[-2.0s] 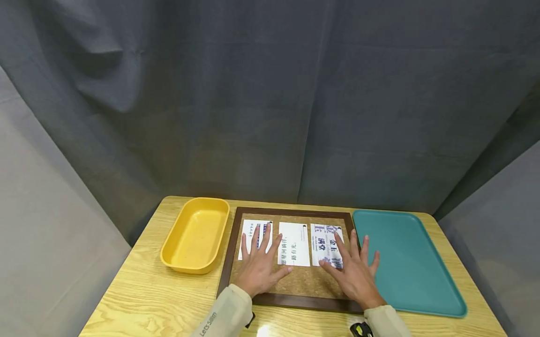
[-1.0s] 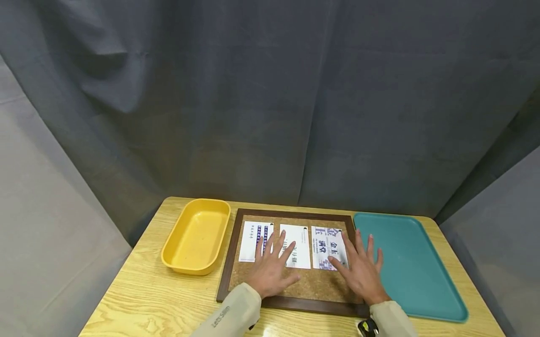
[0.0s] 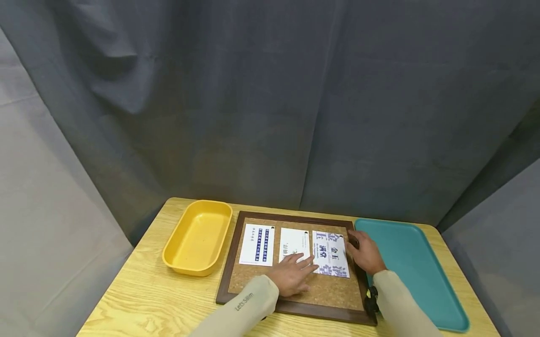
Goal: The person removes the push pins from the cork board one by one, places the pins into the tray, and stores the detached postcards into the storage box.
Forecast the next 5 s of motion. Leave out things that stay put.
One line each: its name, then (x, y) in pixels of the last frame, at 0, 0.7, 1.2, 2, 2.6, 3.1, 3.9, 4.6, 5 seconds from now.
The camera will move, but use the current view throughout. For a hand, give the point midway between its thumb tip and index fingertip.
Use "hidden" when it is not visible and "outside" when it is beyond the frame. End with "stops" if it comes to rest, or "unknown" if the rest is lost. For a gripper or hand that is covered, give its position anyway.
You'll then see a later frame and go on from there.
left hand: (321, 273) (334, 282) stops

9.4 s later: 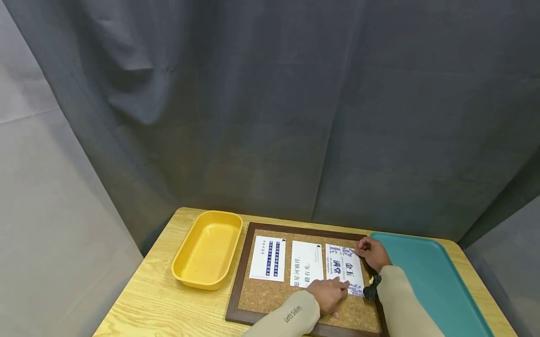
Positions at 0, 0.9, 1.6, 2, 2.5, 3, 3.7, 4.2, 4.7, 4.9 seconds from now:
small metal push pin: (356, 251) (388, 272) (428, 298) (431, 301) (428, 304) stops
right hand: (363, 248) (393, 266) (432, 291) (438, 294) (436, 298) (428, 301) (427, 301) (408, 290) (380, 284) (375, 283)

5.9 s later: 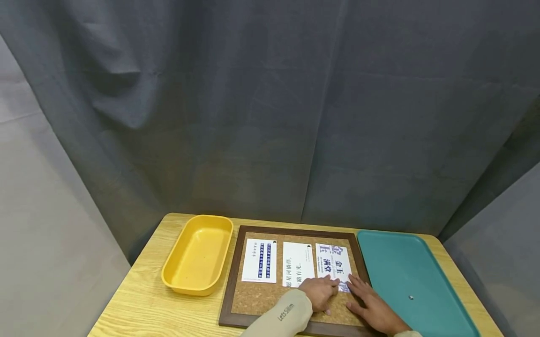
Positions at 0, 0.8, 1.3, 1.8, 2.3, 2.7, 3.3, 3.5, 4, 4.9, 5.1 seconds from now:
purple floral postcard: (334, 268) (334, 268) (334, 268) (334, 268) (334, 268) (334, 267) (335, 265) (335, 265) (336, 265) (331, 261) (325, 259)
left hand: (340, 299) (343, 298) (344, 275) (335, 255) (326, 248) (325, 248) (328, 252) (330, 255) (332, 258) (326, 254) (319, 252)

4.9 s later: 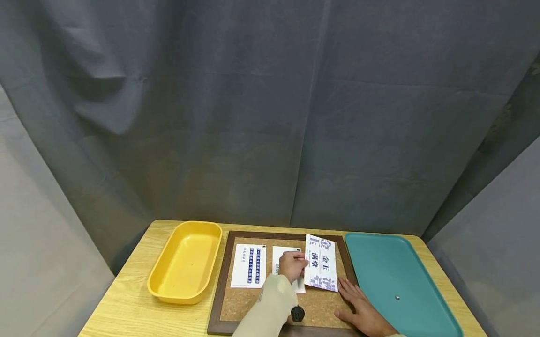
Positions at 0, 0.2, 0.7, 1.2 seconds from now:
purple floral postcard: (321, 263) (314, 262) (302, 257) (289, 255)
left hand: (315, 257) (308, 254) (295, 249) (283, 247)

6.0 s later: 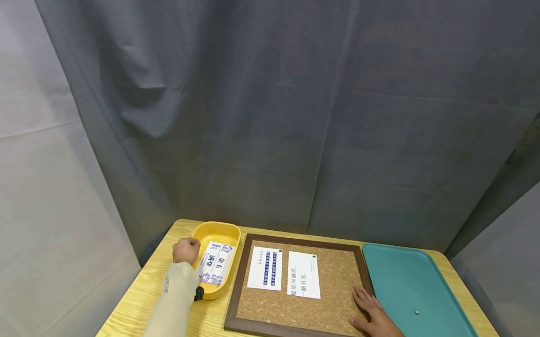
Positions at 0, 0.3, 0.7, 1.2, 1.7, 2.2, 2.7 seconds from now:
left hand: (208, 241) (208, 242) (209, 241) (213, 242) (222, 243) (232, 236) (256, 234)

